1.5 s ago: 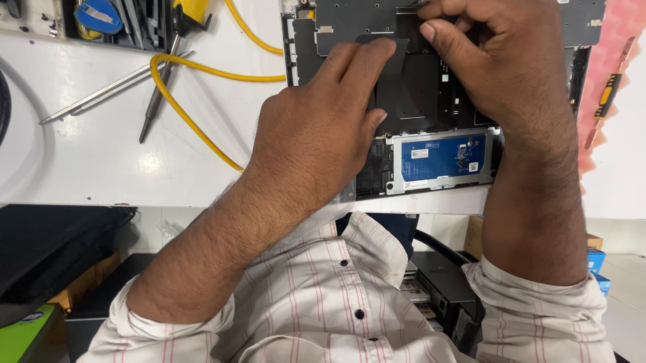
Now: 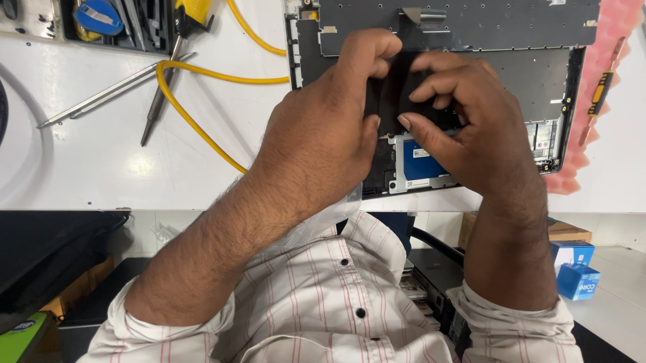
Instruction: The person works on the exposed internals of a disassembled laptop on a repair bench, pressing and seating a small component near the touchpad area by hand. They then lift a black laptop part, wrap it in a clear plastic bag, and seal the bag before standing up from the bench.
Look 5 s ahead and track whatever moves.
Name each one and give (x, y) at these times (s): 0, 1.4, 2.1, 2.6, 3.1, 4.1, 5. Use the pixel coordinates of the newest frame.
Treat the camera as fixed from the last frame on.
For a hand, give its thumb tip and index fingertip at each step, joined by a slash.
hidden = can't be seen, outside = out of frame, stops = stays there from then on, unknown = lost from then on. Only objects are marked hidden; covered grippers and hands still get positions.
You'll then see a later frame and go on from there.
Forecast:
clear plastic bag: (318, 217) (318, 213) (323, 202) (321, 204) (318, 206) (310, 206) (297, 215)
wide black and white ribbon cable with blue tip: (396, 81) (407, 91) (396, 117) (382, 125) (354, 142) (369, 139) (398, 139)
left hand: (377, 116)/(387, 40) (387, 92)/(383, 84) (371, 119)/(374, 105) (385, 125)/(371, 114) (354, 129)/(354, 111) (349, 132)/(360, 113) (369, 127)/(383, 119)
right hand: (403, 122)/(424, 93) (411, 128)/(417, 101) (412, 131)/(407, 94) (400, 130)/(391, 100) (425, 119)/(415, 105) (400, 144)/(379, 125) (438, 136)/(413, 119)

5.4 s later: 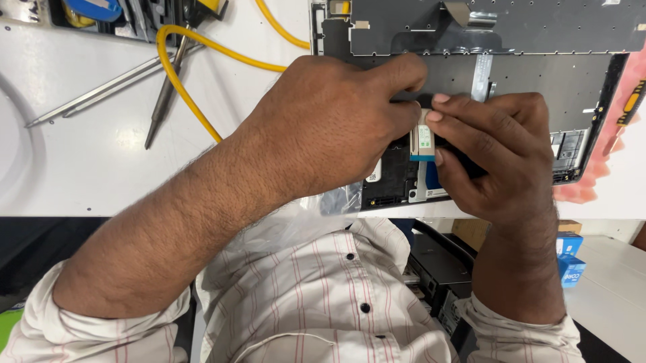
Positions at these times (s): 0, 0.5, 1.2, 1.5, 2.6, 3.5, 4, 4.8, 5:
clear plastic bag: (311, 210) (312, 212) (307, 213) (308, 212) (307, 206) (302, 205) (295, 202) stops
wide black and white ribbon cable with blue tip: (423, 137) (420, 137) (416, 137) (413, 140) (410, 133) (408, 136) (401, 133) (401, 129) (401, 126)
left hand: (388, 123)/(385, 122) (397, 122)/(377, 123) (395, 126)/(374, 124) (396, 126)/(374, 122) (382, 124)/(373, 119) (390, 120)/(394, 109) (379, 118)/(371, 109) (378, 117)/(371, 107) (373, 119)/(378, 103)
right hand: (438, 145)/(432, 120) (437, 142)/(431, 118) (430, 140)/(423, 118) (425, 144)/(420, 120) (446, 127)/(427, 112) (433, 126)/(415, 112) (423, 118)/(410, 111) (424, 120)/(410, 106) (432, 124)/(416, 108)

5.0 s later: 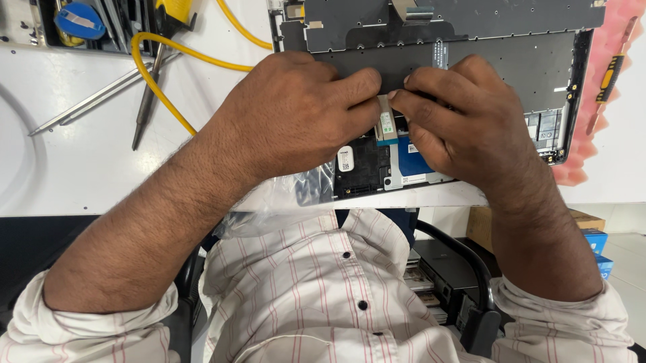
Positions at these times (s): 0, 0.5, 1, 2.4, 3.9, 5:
clear plastic bag: (288, 199) (287, 198) (285, 198) (301, 199) (300, 202) (299, 207)
wide black and white ribbon cable with blue tip: (386, 123) (385, 125) (383, 122) (399, 125) (395, 126) (393, 123)
wide beige ribbon cable with blue tip: (411, 10) (411, 10) (411, 10) (401, 30) stops
left hand: (358, 118)/(360, 103) (364, 116)/(367, 103) (353, 111)/(363, 101) (365, 122)/(372, 107) (383, 129)/(379, 102) (383, 135)/(382, 104)
right hand: (417, 120)/(398, 104) (415, 118)/(399, 104) (414, 115)/(398, 102) (422, 136)/(428, 110) (401, 142)/(409, 127) (396, 138)/(408, 123)

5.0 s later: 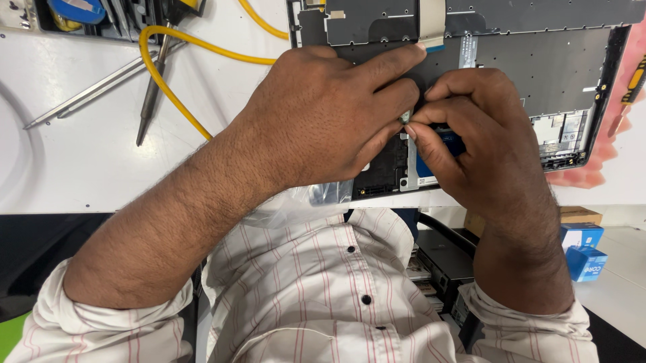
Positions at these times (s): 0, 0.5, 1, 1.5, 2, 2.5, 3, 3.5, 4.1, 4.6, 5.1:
clear plastic bag: (306, 202) (306, 203) (305, 204) (303, 200) (303, 200) (305, 201) (304, 199) (304, 196) (300, 201) (303, 200) (292, 180)
wide black and white ribbon cable with blue tip: (406, 117) (406, 117) (408, 119) (407, 112) (407, 115) (405, 114) (405, 114) (410, 118) (406, 114) (405, 117) (410, 101)
wide beige ribbon cable with blue tip: (432, 27) (432, 27) (433, 28) (431, 28) (433, 28) (435, 28) (435, 28) (434, 27) (435, 31) (439, 31) (443, 7)
left hand: (395, 130)/(395, 97) (395, 132)/(397, 92) (392, 127)/(395, 97) (399, 124)/(389, 96) (394, 125)/(392, 91) (389, 133)/(395, 89) (388, 125)/(399, 84) (395, 113)/(389, 93) (385, 132)/(380, 109) (401, 135)/(393, 103) (397, 73)/(388, 58)
right hand: (407, 132)/(421, 118) (409, 134)/(423, 118) (431, 153)/(409, 136) (421, 149)/(404, 135) (421, 153)/(404, 137) (430, 150)/(408, 138) (437, 145)/(419, 135) (415, 136)/(425, 117) (406, 133)/(423, 121) (408, 131)/(426, 119) (512, 108)/(532, 100)

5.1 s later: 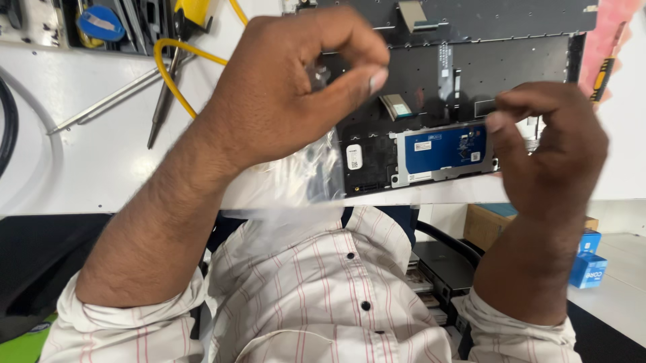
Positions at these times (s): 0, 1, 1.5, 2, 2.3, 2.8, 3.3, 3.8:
thin black and orange flex cable: (457, 89) (457, 89) (453, 103) (461, 118) (459, 118) (458, 120) (462, 95) (463, 112)
left hand: (383, 80)/(375, 67) (361, 88)/(371, 54) (368, 90)/(373, 57) (370, 88)/(375, 57) (370, 88)/(375, 57) (372, 88)/(370, 61) (365, 88)/(370, 60) (363, 89)/(370, 61)
right hand: (494, 113)/(511, 105) (480, 99)/(477, 48) (485, 106)/(476, 61) (482, 123)/(480, 86) (482, 125)/(478, 89) (485, 123)/(478, 92) (477, 115)/(496, 73) (482, 119)/(493, 75)

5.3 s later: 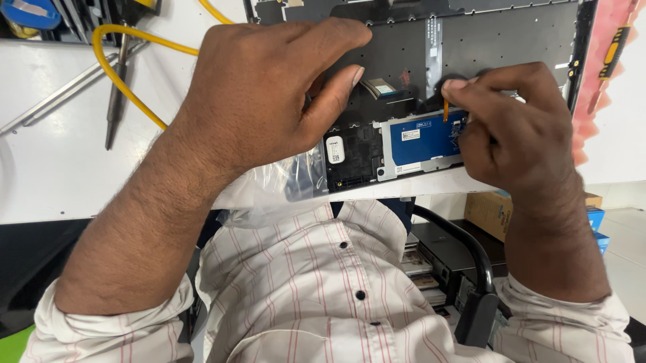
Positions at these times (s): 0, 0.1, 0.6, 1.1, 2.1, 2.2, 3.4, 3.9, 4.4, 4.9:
clear plastic bag: (275, 187) (273, 186) (276, 185) (275, 185) (274, 153) (278, 152) (249, 202) outside (156, 344) (232, 314)
thin black and orange flex cable: (446, 104) (453, 85) (453, 85) (457, 71) stops
left hand: (352, 71)/(355, 39) (355, 71)/(354, 39) (349, 71)/(353, 39) (351, 73)/(355, 41) (327, 24)/outside (326, 27)/(326, 2) (205, 103)/(186, 71) unknown
right hand: (487, 111)/(457, 90) (494, 101)/(492, 79) (482, 96)/(486, 70) (479, 105)/(469, 95) (468, 21)/outside (470, 25)/outside (232, 97)/(209, 83) (232, 154)/(215, 128) (253, 179)/(239, 156) (325, 240)/(303, 226)

